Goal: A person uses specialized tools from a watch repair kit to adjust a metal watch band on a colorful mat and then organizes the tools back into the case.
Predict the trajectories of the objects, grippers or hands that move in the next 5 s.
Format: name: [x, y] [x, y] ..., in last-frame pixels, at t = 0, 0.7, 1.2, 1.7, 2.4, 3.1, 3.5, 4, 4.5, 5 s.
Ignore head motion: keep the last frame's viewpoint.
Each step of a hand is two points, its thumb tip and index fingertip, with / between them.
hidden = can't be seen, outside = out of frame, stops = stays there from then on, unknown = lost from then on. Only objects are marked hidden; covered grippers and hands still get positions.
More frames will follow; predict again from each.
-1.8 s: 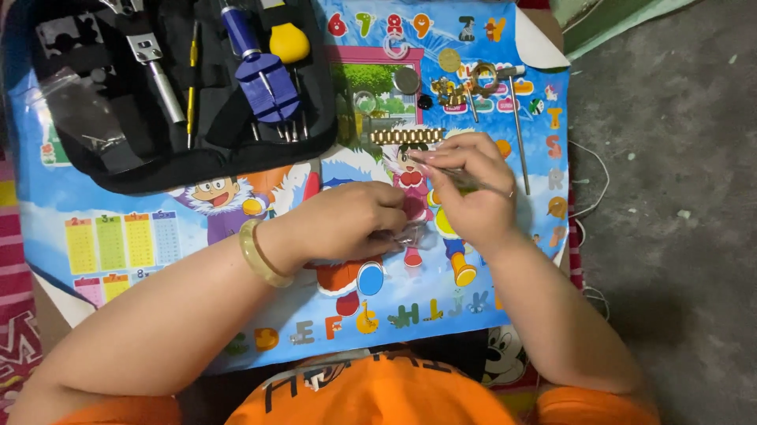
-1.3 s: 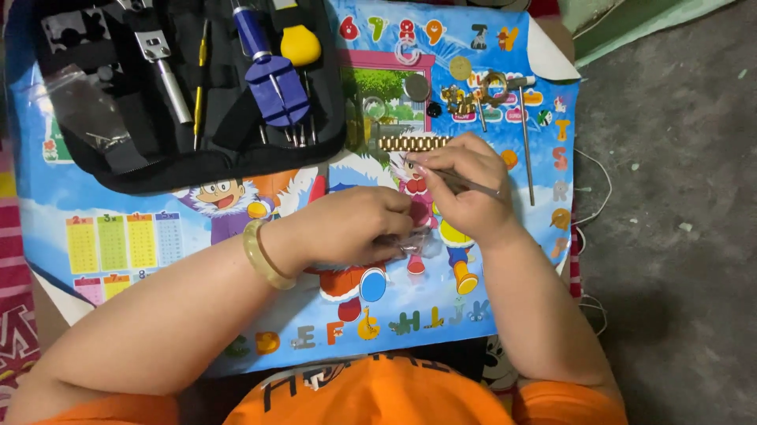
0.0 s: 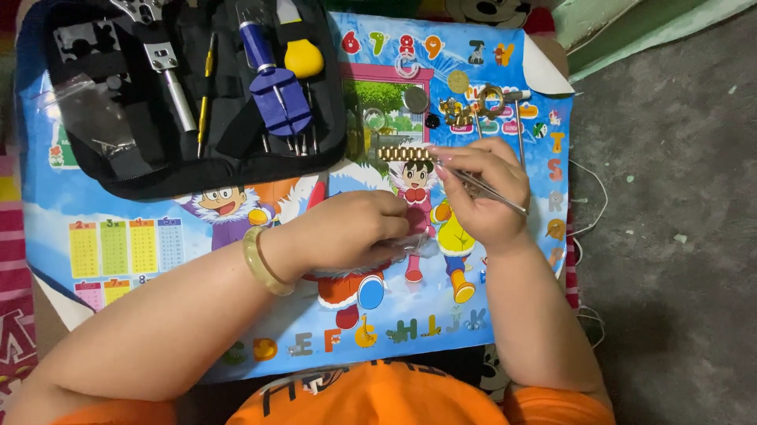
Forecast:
metal tweezers: [479, 185] [486, 196] [459, 212] [456, 212] [501, 189] [525, 160] [503, 170] [495, 174] [471, 178] [467, 180]
small clear plastic bag: [405, 246] [383, 202] stops
left hand: [397, 249]/[402, 239] [385, 215]/[375, 207] [380, 215]/[373, 204] [381, 215]/[373, 206] [381, 216]/[373, 205] [378, 214]/[372, 204] [379, 215]/[376, 205] stops
right hand: [439, 163]/[440, 164] [438, 198]/[438, 188] [425, 218]/[424, 212] [426, 215]/[424, 211] [457, 195]/[460, 195] [499, 160]/[512, 164] [463, 169]/[474, 169] [462, 170]/[464, 171] [439, 174]/[444, 174] [435, 174]/[439, 175]

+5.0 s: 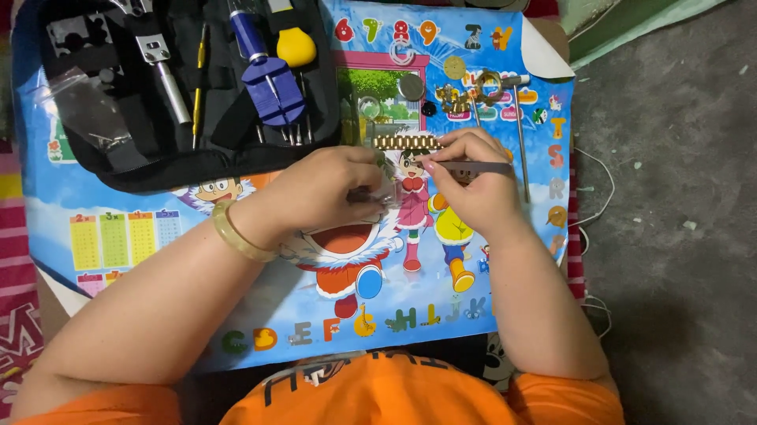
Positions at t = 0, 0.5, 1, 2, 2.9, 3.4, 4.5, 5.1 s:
metal tweezers: [464, 166] [475, 168] [454, 173] [500, 155] [497, 184] [479, 190] [517, 157] [507, 161]
small clear plastic bag: [381, 191] [381, 190] [381, 192] [381, 191] [386, 170] [384, 166] [371, 139] [373, 145]
left hand: [380, 208]/[371, 195] [377, 208]/[372, 196] [378, 209]/[367, 197] [379, 210]/[373, 196] [384, 188]/[376, 184] [383, 184]/[380, 180] [387, 159]/[374, 154] [389, 164]/[374, 158]
right hand: [432, 161]/[436, 162] [436, 167]/[444, 160] [420, 172]/[420, 165] [459, 147]/[469, 147] [448, 183]/[459, 182] [436, 184]/[438, 185] [479, 150]/[486, 151] [477, 158]/[479, 152]

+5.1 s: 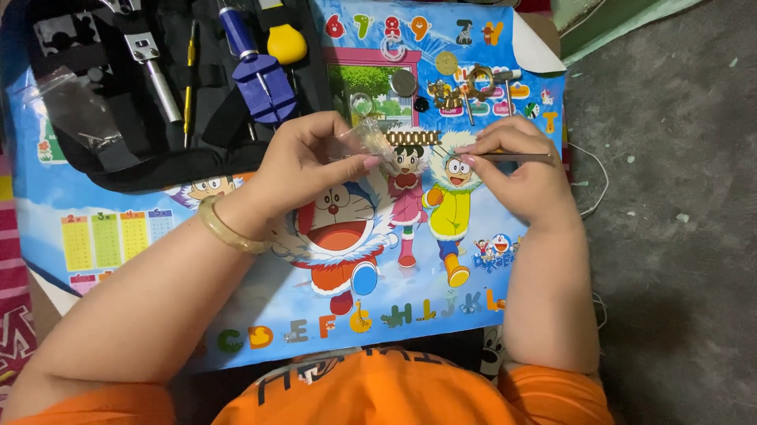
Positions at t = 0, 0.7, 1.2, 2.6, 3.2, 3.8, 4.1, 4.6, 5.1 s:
metal tweezers: [499, 157] [492, 159] [493, 159] [480, 179] [486, 167] [491, 172] [497, 169] [514, 158] [538, 139]
small clear plastic bag: [364, 143] [365, 145] [365, 148] [368, 151] [369, 150] [369, 153] [369, 153] [377, 176] [378, 210]
left hand: [381, 162]/[366, 156] [380, 164]/[367, 158] [379, 164]/[367, 160] [379, 167]/[369, 161] [378, 168]/[368, 162] [377, 171]/[368, 165] [377, 171]/[367, 167] [381, 187]/[371, 185] [383, 228]/[379, 206]
right hand: [470, 154]/[472, 149] [460, 159]/[461, 154] [458, 162]/[460, 155] [440, 188]/[440, 184] [447, 174]/[448, 165] [453, 184]/[453, 175] [460, 177]/[460, 169] [467, 161]/[472, 156] [496, 119]/[508, 124]

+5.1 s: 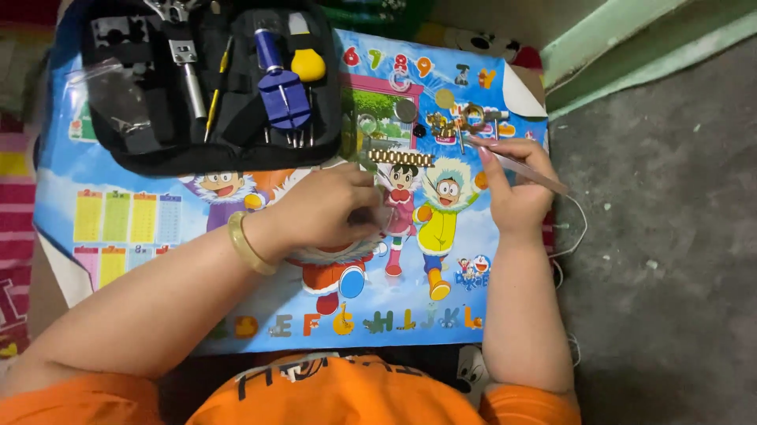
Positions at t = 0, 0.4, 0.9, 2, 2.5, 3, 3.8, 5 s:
metal tweezers: [518, 168] [528, 167] [545, 176] [543, 162] [536, 158] [531, 159] [492, 174] [424, 209]
left hand: [375, 234]/[373, 214] [374, 239]/[370, 199] [341, 10]/outside unknown
right hand: [483, 147]/[494, 152] [495, 143]/[502, 152] [519, 156]/[525, 154] [514, 136]/[518, 144] [506, 133]/[511, 138] [504, 140]/[510, 139] [460, 162]/[464, 148] [404, 200]/[405, 195]

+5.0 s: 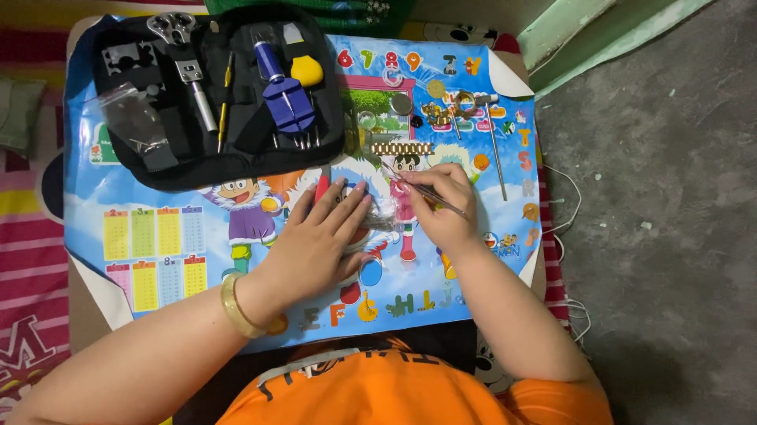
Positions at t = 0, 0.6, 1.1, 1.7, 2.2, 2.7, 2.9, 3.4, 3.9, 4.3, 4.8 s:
metal tweezers: [428, 194] [495, 177] [495, 172] [494, 176] [490, 178] [490, 177] [498, 174] [487, 176] [451, 188] [455, 190] [447, 210]
left hand: [371, 256]/[369, 204] [367, 258]/[369, 207] [373, 259]/[373, 208] [379, 255]/[367, 188] [407, 237]/[382, 169] [410, 228]/[387, 166] [411, 227]/[388, 166] [405, 226]/[379, 165] [404, 228]/[375, 162] [389, 233]/[364, 193] [381, 229]/[357, 192]
right hand: [408, 187]/[408, 182] [460, 168]/[465, 171] [466, 159]/[472, 163] [464, 167]/[467, 168] [459, 169]/[462, 168] [459, 167]/[462, 167] [467, 163]/[472, 165] [455, 167]/[460, 169] [429, 181]/[428, 178] [432, 181]/[431, 180] [419, 212]/[420, 208]

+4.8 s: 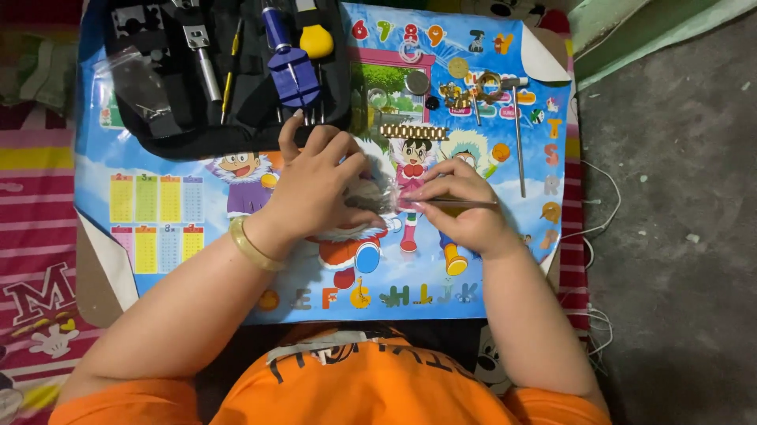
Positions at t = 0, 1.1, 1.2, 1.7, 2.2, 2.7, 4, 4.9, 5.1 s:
metal tweezers: [450, 203] [471, 193] [494, 185] [506, 177] [512, 176] [500, 183] [502, 182] [495, 181] [495, 182]
right hand: [420, 202]/[421, 198] [437, 194]/[437, 191] [456, 180]/[459, 180] [479, 170]/[481, 168] [483, 172]/[485, 172] [471, 174]/[471, 170] [475, 172]/[476, 170] [469, 171]/[469, 168] [462, 170]/[464, 168]

